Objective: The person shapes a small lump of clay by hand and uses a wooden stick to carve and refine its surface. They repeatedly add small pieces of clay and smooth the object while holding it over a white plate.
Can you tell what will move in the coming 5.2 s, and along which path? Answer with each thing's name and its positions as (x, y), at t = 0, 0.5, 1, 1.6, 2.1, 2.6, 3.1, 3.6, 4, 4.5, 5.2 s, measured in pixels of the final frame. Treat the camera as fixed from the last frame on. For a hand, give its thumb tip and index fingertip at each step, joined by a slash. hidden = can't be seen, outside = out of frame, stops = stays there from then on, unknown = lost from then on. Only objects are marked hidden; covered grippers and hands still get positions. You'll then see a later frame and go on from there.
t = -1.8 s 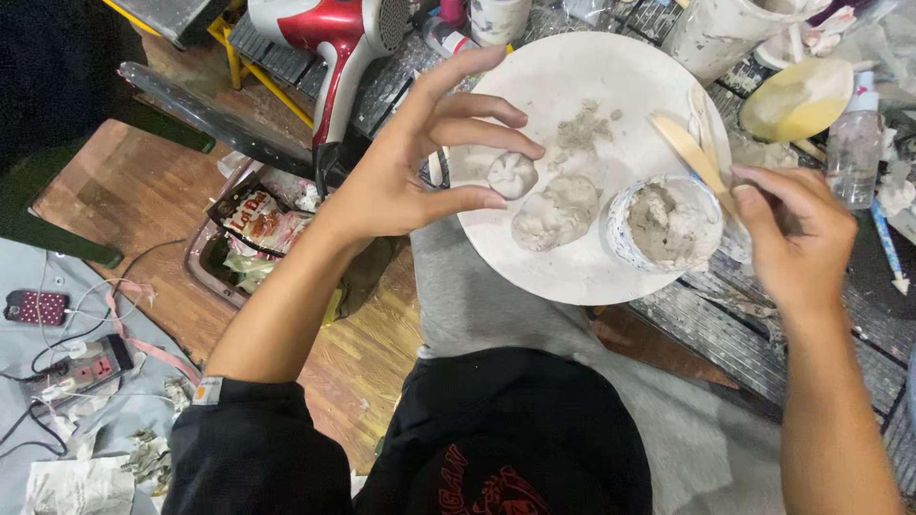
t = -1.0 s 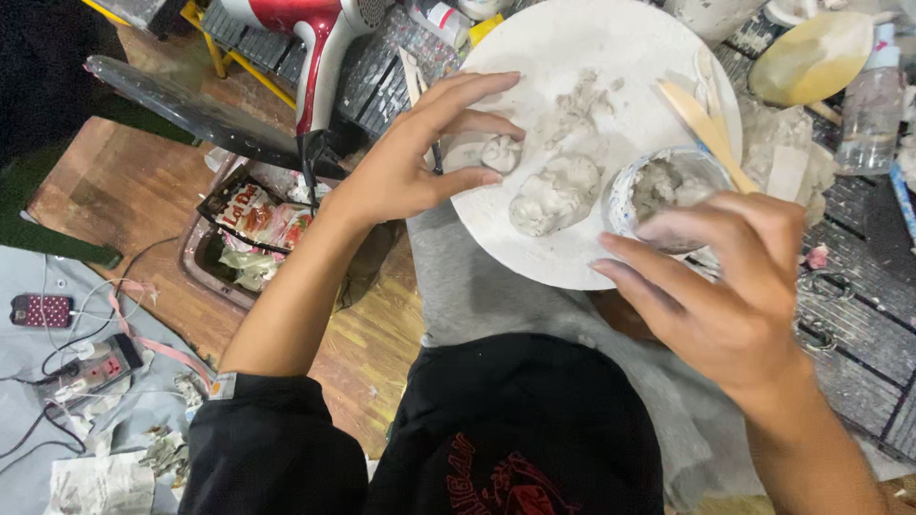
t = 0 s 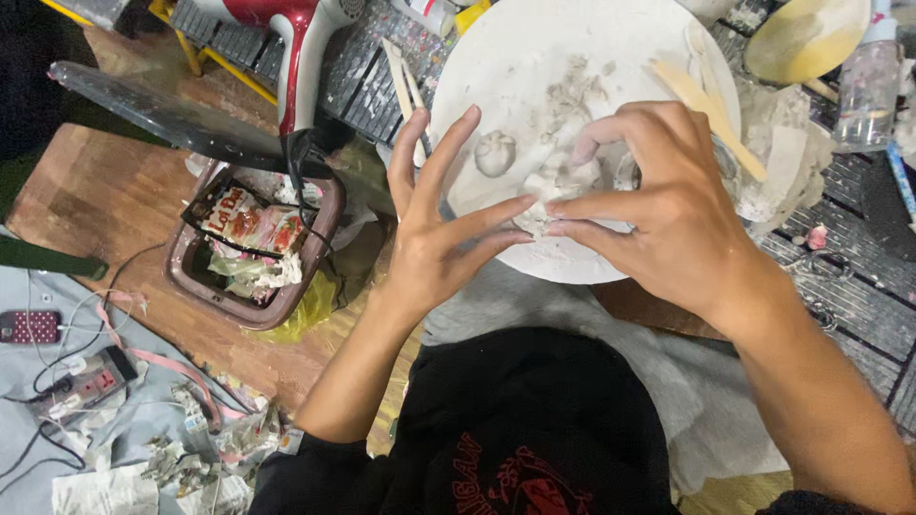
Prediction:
tiny pinch of clay: (534, 219) (532, 219) (641, 226) (630, 288) (644, 304) (660, 321) (677, 304) (696, 319) (690, 341) (693, 322) (706, 312)
left hand: (524, 243)/(528, 203) (521, 243)/(524, 204) (523, 250)/(514, 207) (576, 321)/(581, 289) (623, 318)/(652, 305) (643, 334)/(656, 309) (665, 320)/(674, 308) (681, 319)/(692, 311) (670, 332)/(676, 330) (674, 318)/(682, 315) (683, 314)/(701, 313)
right hand: (555, 241)/(553, 214) (548, 237)/(559, 214) (643, 227)/(656, 209) (647, 292)/(676, 261) (650, 307)/(681, 252) (649, 332)/(674, 308) (668, 316)/(697, 292) (683, 326)/(722, 313) (682, 345)/(724, 336) (681, 325)/(726, 315) (683, 324)/(731, 305)

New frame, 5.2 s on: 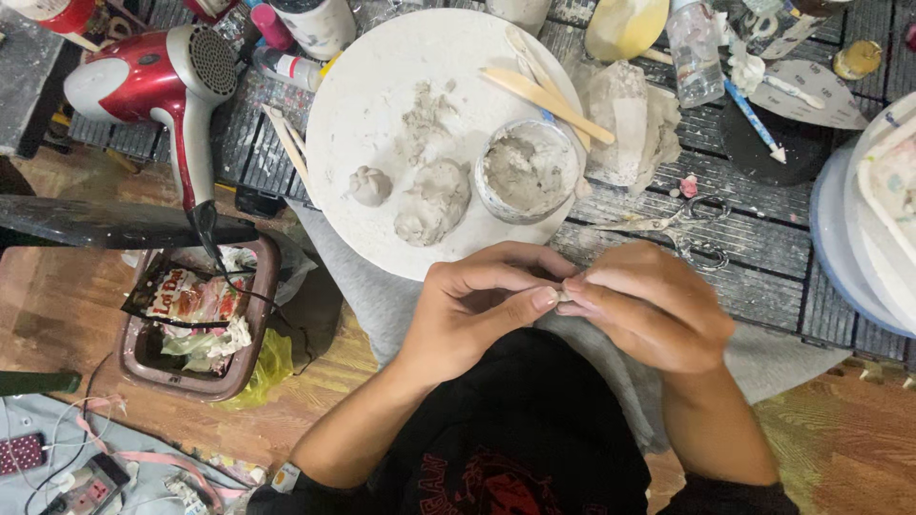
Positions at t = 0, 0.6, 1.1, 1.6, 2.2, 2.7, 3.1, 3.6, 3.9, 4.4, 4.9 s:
tiny pinch of clay: (563, 293) (560, 297) (559, 299) (570, 329) (554, 314) hidden hidden hidden (497, 338) (540, 338) (547, 326)
left hand: (545, 300)/(559, 294) (542, 301)/(555, 292) (545, 305)/(554, 287) (559, 337)/(562, 315) (542, 323)/(553, 304) (437, 315)/(455, 311) (412, 294)/(441, 296) (452, 321)/(451, 302) (492, 350)/(491, 329) (519, 345)/(527, 329) (529, 323)/(537, 315)
right hand: (552, 308)/(574, 281) (549, 324)/(569, 287) (555, 307)/(578, 290) (572, 326)/(588, 313) (548, 318)/(570, 301) (475, 254)/(469, 232) (447, 232)/(430, 201) (466, 281)/(457, 237) (510, 365)/(507, 326) (540, 357)/(553, 328) (545, 342)/(556, 320)

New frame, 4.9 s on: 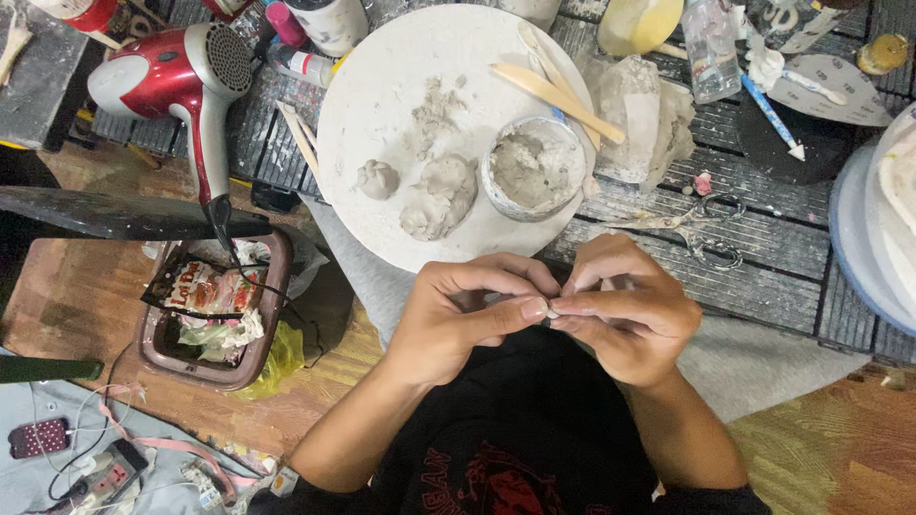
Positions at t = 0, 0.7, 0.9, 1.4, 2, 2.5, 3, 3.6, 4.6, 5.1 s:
tiny pinch of clay: (552, 310) (558, 304) (558, 305) (558, 306) (563, 323) (566, 359) (573, 365) (568, 354) (574, 347) (571, 339)
left hand: (534, 307)/(543, 300) (539, 309)/(547, 297) (544, 310)/(545, 297) (541, 314)/(551, 299) (549, 343)/(552, 311) (556, 357)/(555, 355) (556, 364)/(557, 358) (562, 360)/(559, 335) (566, 359)/(557, 348) (541, 344)/(537, 347)
right hand: (550, 326)/(561, 304) (558, 313)/(572, 294) (552, 314)/(567, 298) (551, 317)/(563, 293) (566, 328)/(579, 311) (566, 373)/(574, 338) (574, 378)/(576, 347) (575, 362)/(578, 339) (582, 360)/(565, 329) (588, 348)/(569, 333)

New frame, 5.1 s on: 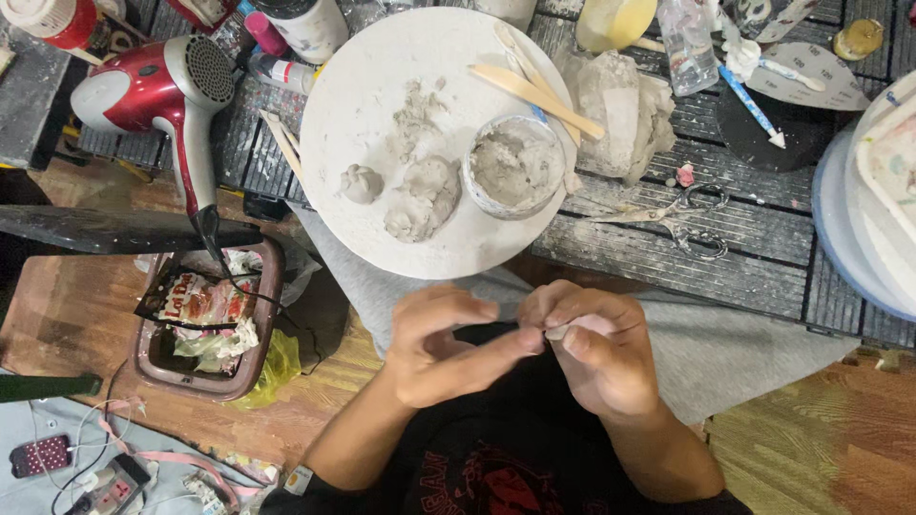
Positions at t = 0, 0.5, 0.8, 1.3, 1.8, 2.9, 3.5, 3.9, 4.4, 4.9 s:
small round sculpted clay figure: (361, 185) (361, 185) (361, 185) (361, 185) (361, 185) (358, 184) (397, 250) (420, 266) (422, 270) (429, 275)
tiny pinch of clay: (557, 332) (551, 320) (551, 334) (553, 353) (554, 355) (545, 297) (446, 285) (449, 282) (453, 285) hidden
left hand: (527, 337)/(523, 341) (523, 350)/(509, 312) (540, 351)/(533, 322) (530, 359)/(529, 345) (535, 364)/(532, 351) (377, 210)/(341, 114) (435, 266)/(366, 211) (449, 283)/(381, 229) (452, 280)/(386, 233) (463, 310)/(442, 284)
right hand: (574, 340)/(555, 326) (566, 331)/(556, 312) (562, 346)/(559, 329) (561, 376)/(554, 345) (562, 371)/(558, 350) (555, 302)/(548, 287) (451, 294)/(456, 271) (453, 295)/(463, 270) (454, 301)/(463, 278) (474, 318)/(473, 288)

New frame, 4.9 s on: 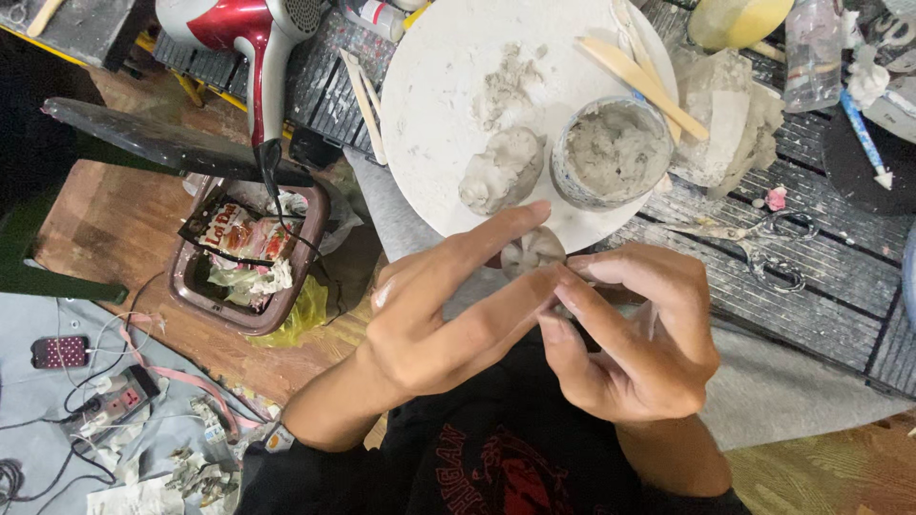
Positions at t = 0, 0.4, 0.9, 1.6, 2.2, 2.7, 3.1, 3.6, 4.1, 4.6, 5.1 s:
small round sculpted clay figure: (534, 253) (538, 263) (549, 282) (567, 314) (575, 315) (579, 300) (483, 275) (515, 264) (539, 263) (557, 274) (583, 302)
wooden sculpting knife: (643, 86) (643, 86) (643, 86) (643, 86) (643, 86) (643, 86) (643, 86) (642, 85) (687, 68) (839, 176) (764, 344)
left hand: (551, 297)/(547, 266) (564, 303)/(547, 268) (576, 328)/(545, 281) (562, 345)/(563, 328) (574, 350)/(570, 335) (577, 330)/(550, 284) (498, 304)/(477, 230) (513, 300)/(525, 237) (539, 299)/(553, 236) (550, 316)/(568, 240) (560, 342)/(593, 268)
right hand: (552, 306)/(564, 276) (544, 366)/(564, 294) (555, 434)/(583, 318) (577, 399)/(605, 355) (569, 341)/(590, 331) (581, 365)/(613, 330) (726, 158)/(747, 128) (671, 137)/(690, 79) (714, 79)/(720, 60) outside/(861, 235) (857, 342)/(828, 332)

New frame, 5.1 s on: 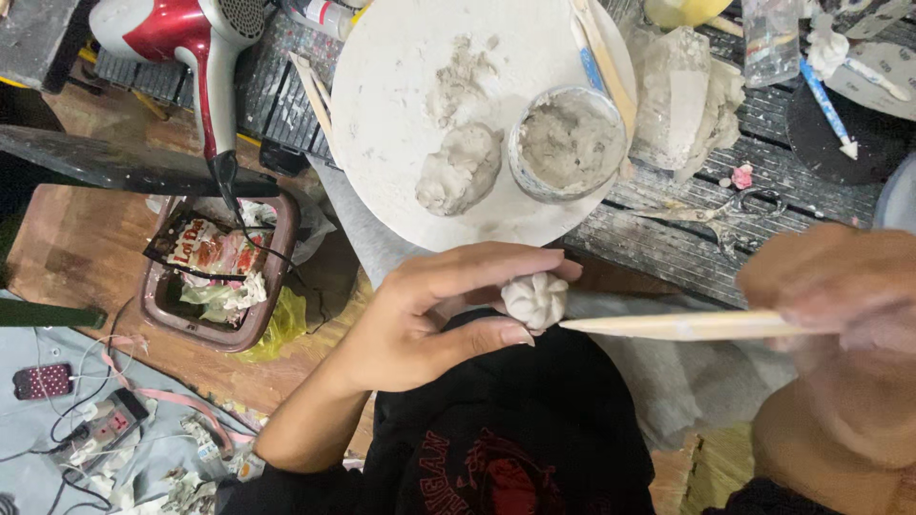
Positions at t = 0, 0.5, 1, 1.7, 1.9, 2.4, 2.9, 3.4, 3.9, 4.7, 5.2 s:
small round sculpted clay figure: (535, 299) (536, 306) (541, 276) (539, 277) (541, 280) (541, 284) (540, 292) (532, 279) (530, 269) (536, 271) (537, 260)
wooden sculpting knife: (730, 325) (724, 313) (711, 405) (661, 403) (667, 416) (661, 415) (669, 415) (663, 413) (633, 408) (647, 409) (639, 395)
left hand: (522, 340)/(549, 262) (524, 348)/(550, 273) (517, 297)/(536, 245) (520, 311)/(540, 255) (521, 316)/(539, 257) (523, 321)/(541, 261) (520, 325)/(536, 277) (507, 308)/(523, 251) (511, 300)/(522, 242) (504, 296)/(522, 243) (508, 289)/(524, 226)
right hand: (822, 316)/(794, 308) (811, 318)/(745, 302) (762, 431)/(743, 402) (705, 435)/(703, 410) (677, 469)/(679, 410) (696, 453)/(693, 421) (700, 465)/(684, 415) (655, 415)/(692, 400) (645, 429)/(662, 417) (649, 415)/(684, 408) (631, 401)/(649, 383)

